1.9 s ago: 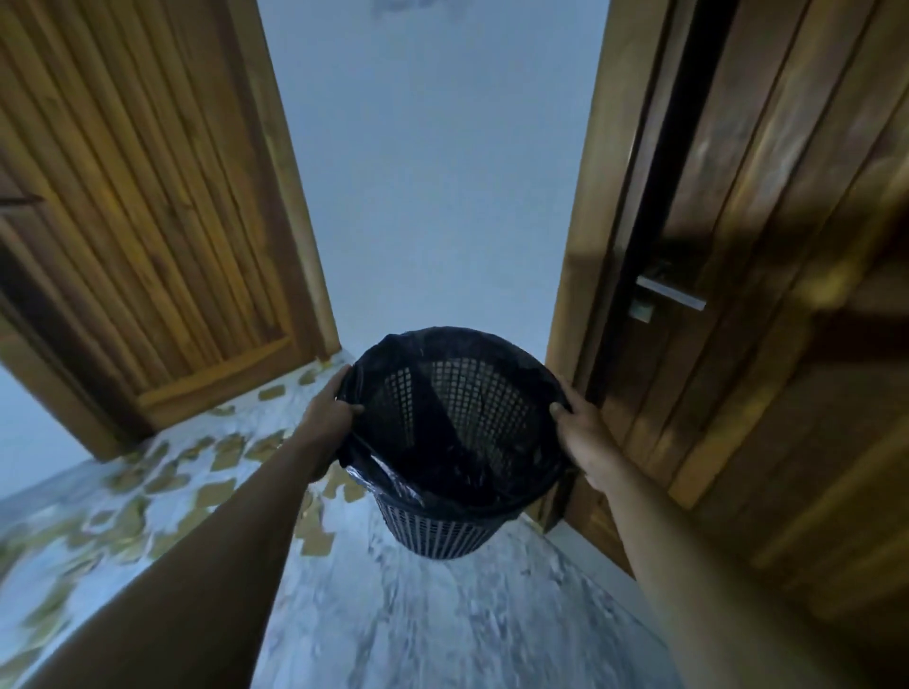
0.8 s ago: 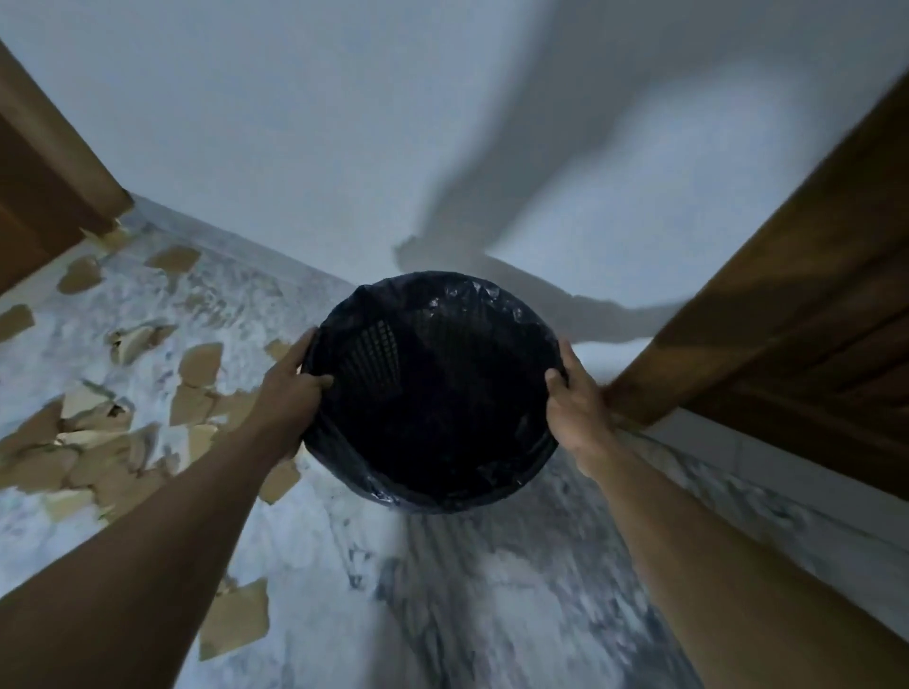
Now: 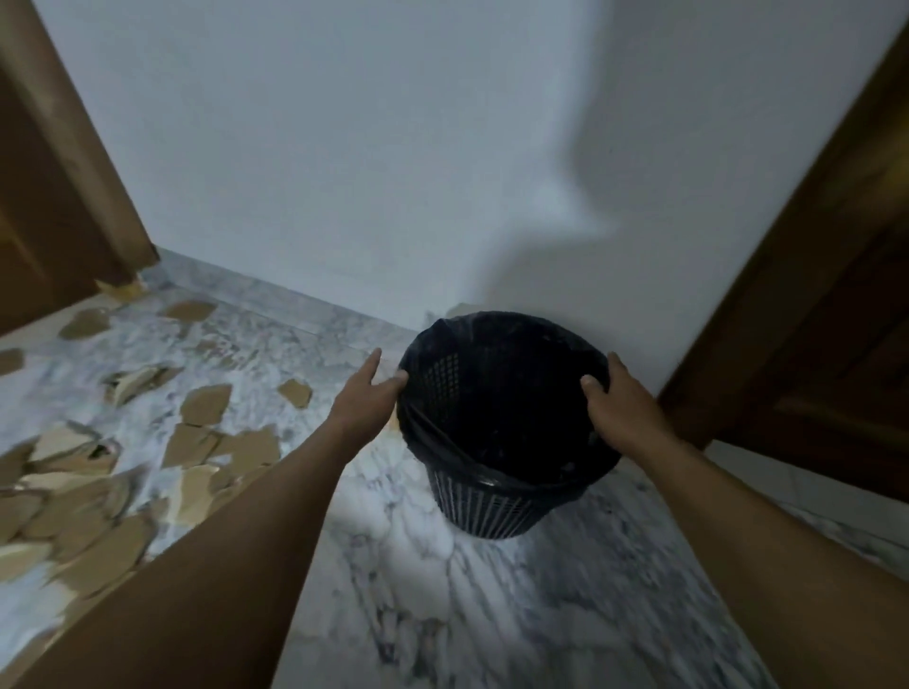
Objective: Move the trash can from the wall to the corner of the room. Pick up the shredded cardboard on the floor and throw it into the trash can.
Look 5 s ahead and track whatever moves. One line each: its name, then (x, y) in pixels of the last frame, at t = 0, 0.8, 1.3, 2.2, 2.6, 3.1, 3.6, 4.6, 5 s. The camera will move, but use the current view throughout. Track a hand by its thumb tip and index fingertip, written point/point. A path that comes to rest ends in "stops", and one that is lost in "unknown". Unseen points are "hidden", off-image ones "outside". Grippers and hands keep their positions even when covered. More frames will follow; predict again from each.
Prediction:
bunch of torn cardboard pieces: (170, 511) (170, 511) (195, 552) (144, 573) (129, 584) (119, 600) (113, 624) (176, 594) (208, 482)
left hand: (406, 369)/(379, 343) (245, 614)/(182, 551) (226, 554)/(178, 540) (119, 558)/(54, 572) (97, 562)/(27, 587) (73, 576)/(6, 608) (57, 588)/(21, 610) (126, 530)/(125, 543) (170, 402)/(184, 403)
right hand: (583, 370)/(612, 350) (297, 458)/(325, 418) (312, 425)/(342, 393) (161, 522)/(199, 465) (126, 543)/(164, 480) (118, 533)/(146, 481) (83, 548)/(110, 523) (190, 510)/(179, 504) (241, 396)/(239, 377)

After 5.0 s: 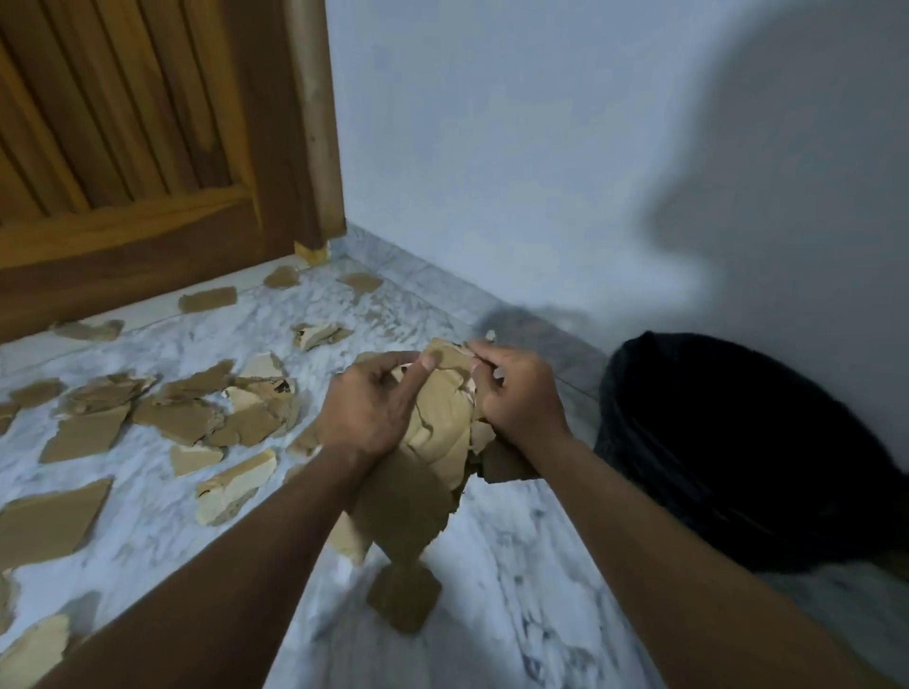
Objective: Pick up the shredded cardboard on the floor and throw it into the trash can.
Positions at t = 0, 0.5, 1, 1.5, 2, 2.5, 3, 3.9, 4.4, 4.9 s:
bunch of torn cardboard pieces: (429, 438) (793, 313) (751, 484) hidden hidden hidden hidden hidden hidden hidden
bunch of brown and white cardboard pieces: (234, 412) (234, 412) (234, 412) (234, 412) (234, 412) (234, 412) (259, 424) (258, 403) (227, 420) (220, 428)
left hand: (430, 352)/(423, 357) (818, 206)/(794, 216) (769, 304)/(746, 302) (527, 349)/(513, 337) (314, 519)/(287, 478) (345, 454)/(311, 414) (318, 437)/(294, 430) (278, 383)/(241, 371) (204, 396)/(158, 400) (209, 400)/(135, 420)
right hand: (477, 363)/(469, 345) (869, 247)/(848, 235) (852, 332)/(828, 338) (620, 355)/(635, 327) (372, 556)/(398, 502) (388, 428)/(412, 394) (347, 369)/(369, 341) (281, 340)/(289, 327) (226, 391)/(247, 358) (219, 399)/(240, 364)

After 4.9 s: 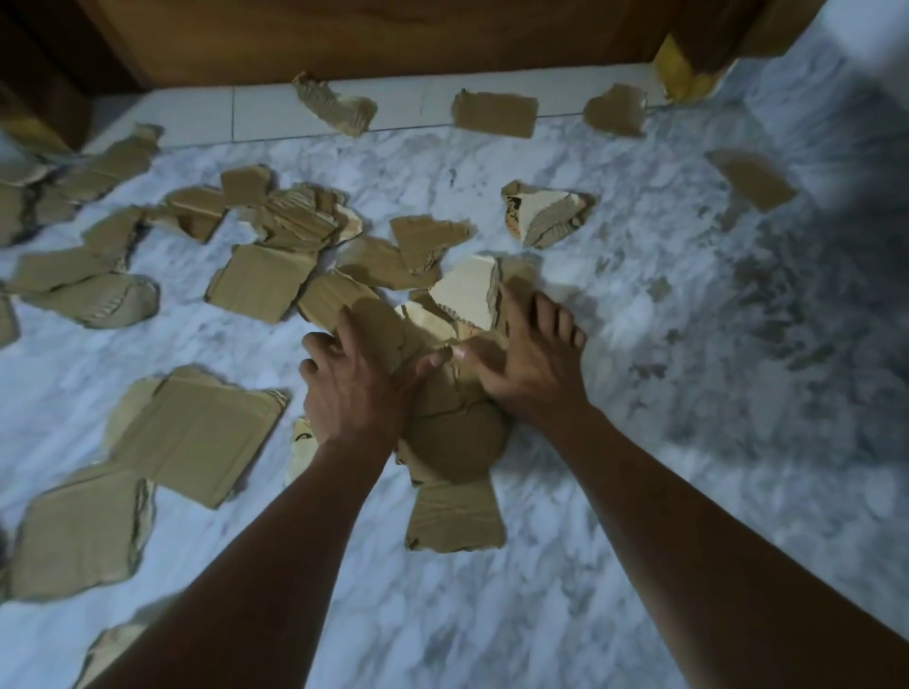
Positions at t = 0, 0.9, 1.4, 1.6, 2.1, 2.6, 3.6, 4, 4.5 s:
black trash can with liner: outside outside outside outside outside outside outside (889, 442) outside
bunch of brown and white cardboard pieces: (438, 355) (457, 389) hidden hidden hidden hidden hidden hidden hidden
left hand: (444, 353)/(341, 318) (467, 378)/(376, 319) unknown
right hand: (458, 347)/(506, 284) (519, 375)/(579, 296) unknown

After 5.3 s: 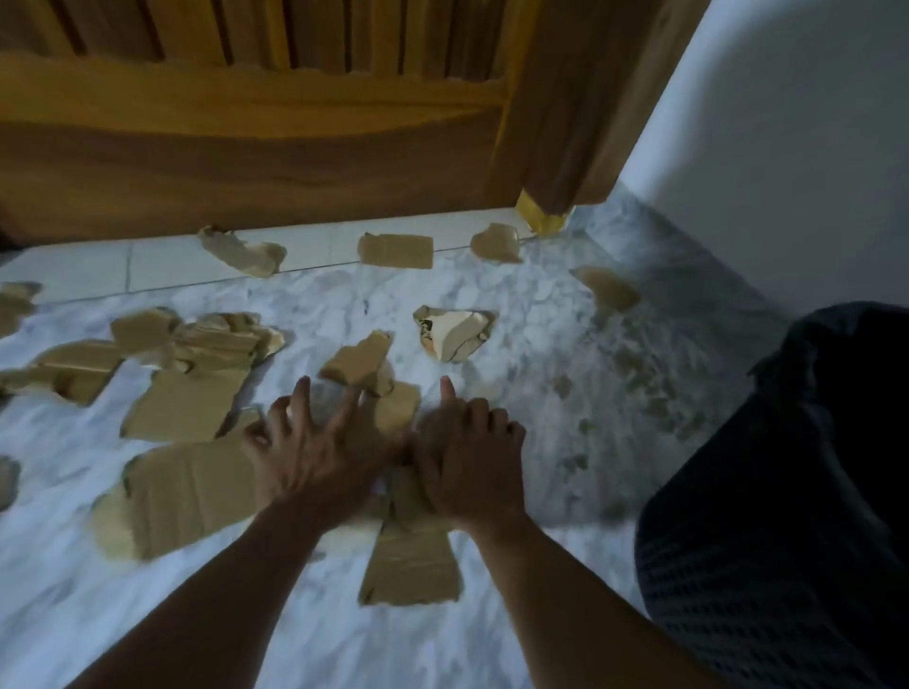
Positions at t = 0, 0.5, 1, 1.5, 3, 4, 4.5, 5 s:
bunch of brown cardboard scraps: (376, 455) (396, 372) (401, 366) (385, 361) (236, 627) (243, 688) outside outside
left hand: (401, 438)/(361, 382) (398, 380)/(361, 341) (402, 379)/(351, 349) (381, 361)/(366, 326) (134, 597)/(32, 568) outside/(142, 648) outside/(131, 597) outside
right hand: (422, 429)/(454, 382) (478, 295)/(511, 288) (516, 260)/(559, 246) (427, 267)/(449, 264) (279, 595)/(306, 501) (236, 644)/(326, 543) (356, 623)/(429, 479) outside

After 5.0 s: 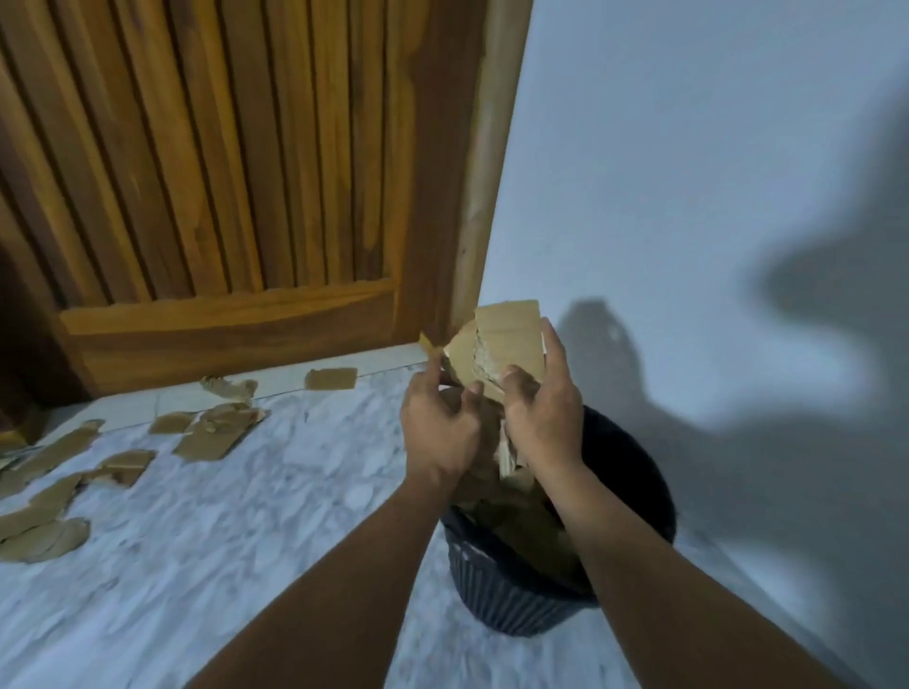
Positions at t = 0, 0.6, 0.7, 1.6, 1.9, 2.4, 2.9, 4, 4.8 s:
bunch of brown cardboard scraps: (493, 391) (541, 523) (541, 523) hidden hidden hidden hidden hidden hidden
left hand: (476, 385)/(455, 356) (322, 557)/(313, 529) (252, 641)/(237, 605) outside outside outside outside outside outside
right hand: (510, 367)/(543, 320) (460, 474)/(468, 430) (392, 524)/(403, 476) outside outside outside outside outside outside

